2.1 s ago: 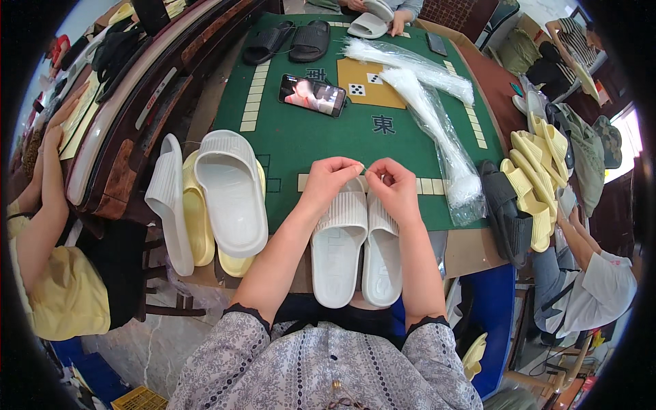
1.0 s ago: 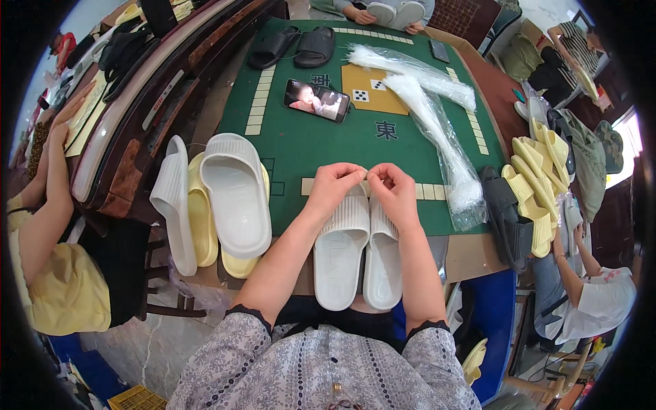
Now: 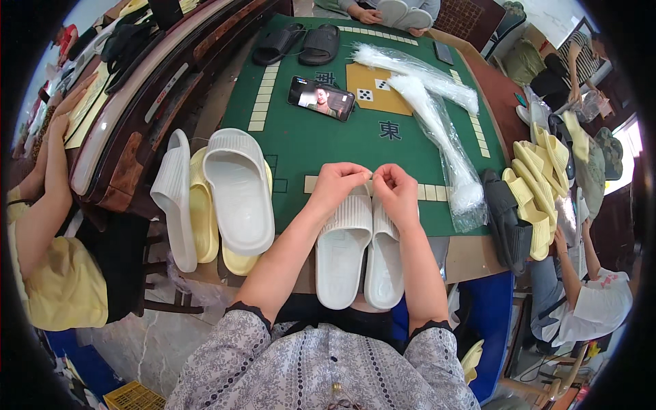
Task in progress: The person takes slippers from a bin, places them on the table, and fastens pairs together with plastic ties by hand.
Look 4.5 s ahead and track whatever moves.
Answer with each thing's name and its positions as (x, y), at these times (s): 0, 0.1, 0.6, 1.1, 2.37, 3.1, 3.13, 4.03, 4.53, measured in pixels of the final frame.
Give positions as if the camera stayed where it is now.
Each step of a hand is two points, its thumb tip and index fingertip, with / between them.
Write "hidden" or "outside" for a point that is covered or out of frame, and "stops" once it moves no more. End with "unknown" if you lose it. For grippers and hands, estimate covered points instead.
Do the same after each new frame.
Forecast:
thin plastic tie: (372, 176) (373, 178) (373, 169) (373, 173) (370, 170) (369, 164) (368, 163) (368, 172) hidden
left hand: (367, 175)/(369, 174) (370, 177)/(371, 177) (368, 169)/(370, 168) (369, 172)/(370, 172) (366, 169)/(369, 171) (360, 166)/(363, 169) (360, 165)/(362, 168) (368, 173)/(368, 176) (390, 213)/(390, 207)
right hand: (376, 176)/(377, 177) (377, 175)/(377, 177) (379, 172)/(380, 173) (378, 177)/(378, 178) (375, 176)/(375, 172) (383, 173)/(383, 168) (382, 173)/(382, 168) (376, 175)/(376, 171) (406, 157)/(401, 157)

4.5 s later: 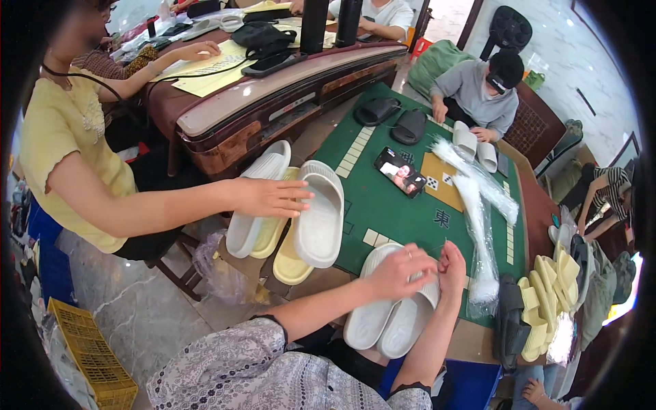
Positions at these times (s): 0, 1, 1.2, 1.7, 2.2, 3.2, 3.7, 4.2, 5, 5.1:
pair of white slippers: (392, 304) (392, 304) (392, 304) (392, 304) (395, 297) (302, 208) (290, 203) (290, 194) (292, 211) (292, 211)
right hand: (449, 243)/(445, 242) (460, 243)/(454, 232) (466, 249)/(462, 239) (460, 244)/(459, 237) (465, 253)/(466, 245) (446, 261)/(446, 256) (438, 259)/(438, 256) (436, 259)/(435, 256) (507, 293)/(515, 286) (515, 302)/(522, 296)

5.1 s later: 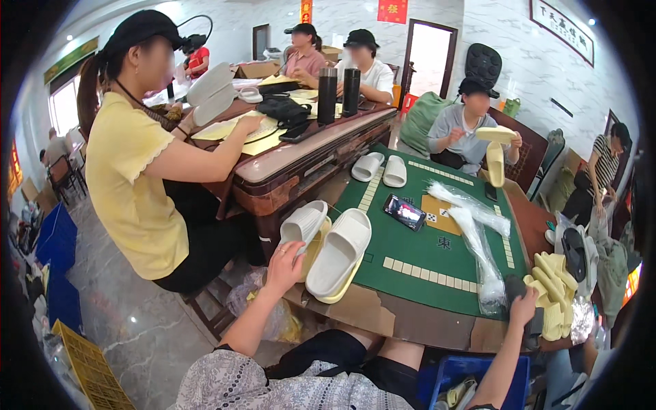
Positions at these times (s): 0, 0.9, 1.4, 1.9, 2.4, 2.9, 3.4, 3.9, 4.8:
black slipper: (521, 301) (475, 281) (391, 291) (383, 316) (389, 312) stops
black slipper: (533, 323) (491, 284) (430, 310) (440, 326) (425, 305) stops
thin plastic tie: hidden hidden hidden hidden hidden hidden (498, 306) (501, 311) (464, 316)
left hand: (302, 255)/(302, 245) (360, 260)/(359, 242) (407, 300)/(400, 273) (392, 294)/(401, 277) (395, 291)/(407, 279) (391, 286)/(403, 273) (396, 289)/(407, 276) (394, 288)/(404, 275) (395, 286)/(403, 272)
right hand: (521, 296)/(527, 289) (490, 314)/(494, 305) (402, 325)/(407, 314) (443, 339)/(457, 338) (424, 315)/(428, 312) (491, 315)/(494, 314) (495, 306)/(498, 307) (509, 308)/(507, 310) (557, 368)/(555, 366)

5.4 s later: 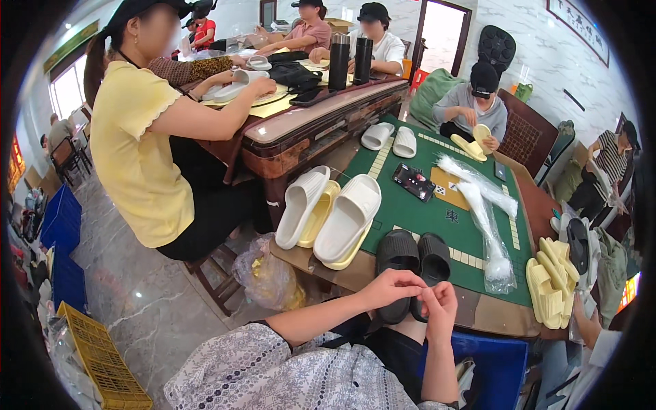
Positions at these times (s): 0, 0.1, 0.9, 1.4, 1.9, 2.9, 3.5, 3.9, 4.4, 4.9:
black slipper: (396, 266) (396, 266) (398, 275) (394, 283) stops
black slipper: (434, 264) (434, 264) (434, 264) (434, 264) (434, 264) (433, 272) (434, 285) (431, 288) (433, 282) (428, 292)
thin plastic tie: (426, 288) (426, 291) (407, 291) (412, 249) (418, 235) (429, 236) (443, 256) (443, 258) (442, 252) (428, 236)
left hand: (419, 292)/(426, 289) (418, 294)/(423, 292) (399, 238)/(396, 227) (412, 236)/(413, 235) (415, 226)/(417, 224) (428, 231)/(426, 230) (444, 252)/(440, 250) (444, 253)/(441, 251) (439, 246)/(437, 244) (427, 229)/(428, 228)
right hand: (428, 288)/(436, 292) (425, 291)/(432, 294) (411, 301)/(415, 306) (400, 264)/(404, 268) (446, 329)/(446, 330) (440, 274)/(439, 274) (433, 271)/(434, 275) (433, 270)/(434, 274) (429, 270)/(429, 271) (423, 279)/(430, 274)

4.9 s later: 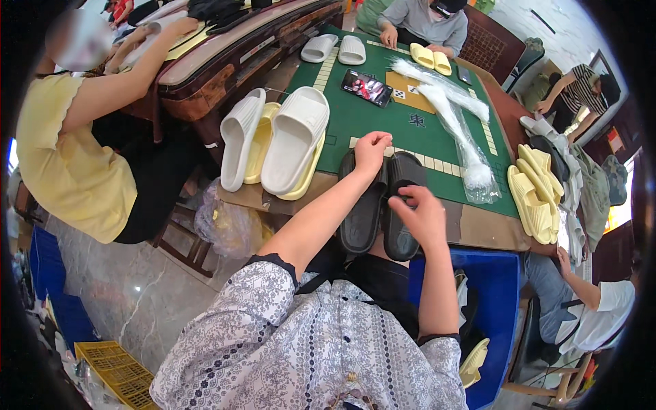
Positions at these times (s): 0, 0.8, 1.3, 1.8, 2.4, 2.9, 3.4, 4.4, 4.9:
right hand: (396, 197)/(403, 190) (396, 150)/(397, 151) (397, 149)/(398, 150) (397, 149)/(399, 151) (396, 150)/(397, 151) (395, 151)/(397, 153) (397, 152)/(398, 154) stops

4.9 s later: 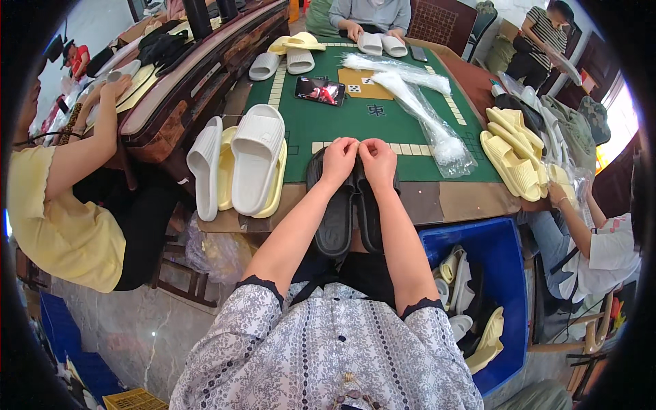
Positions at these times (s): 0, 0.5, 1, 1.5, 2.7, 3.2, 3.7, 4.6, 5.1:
right hand: (363, 145)/(365, 147) (363, 146)/(365, 146) (362, 146)/(364, 147) (362, 145)/(363, 145) (405, 146)/(394, 142) unknown

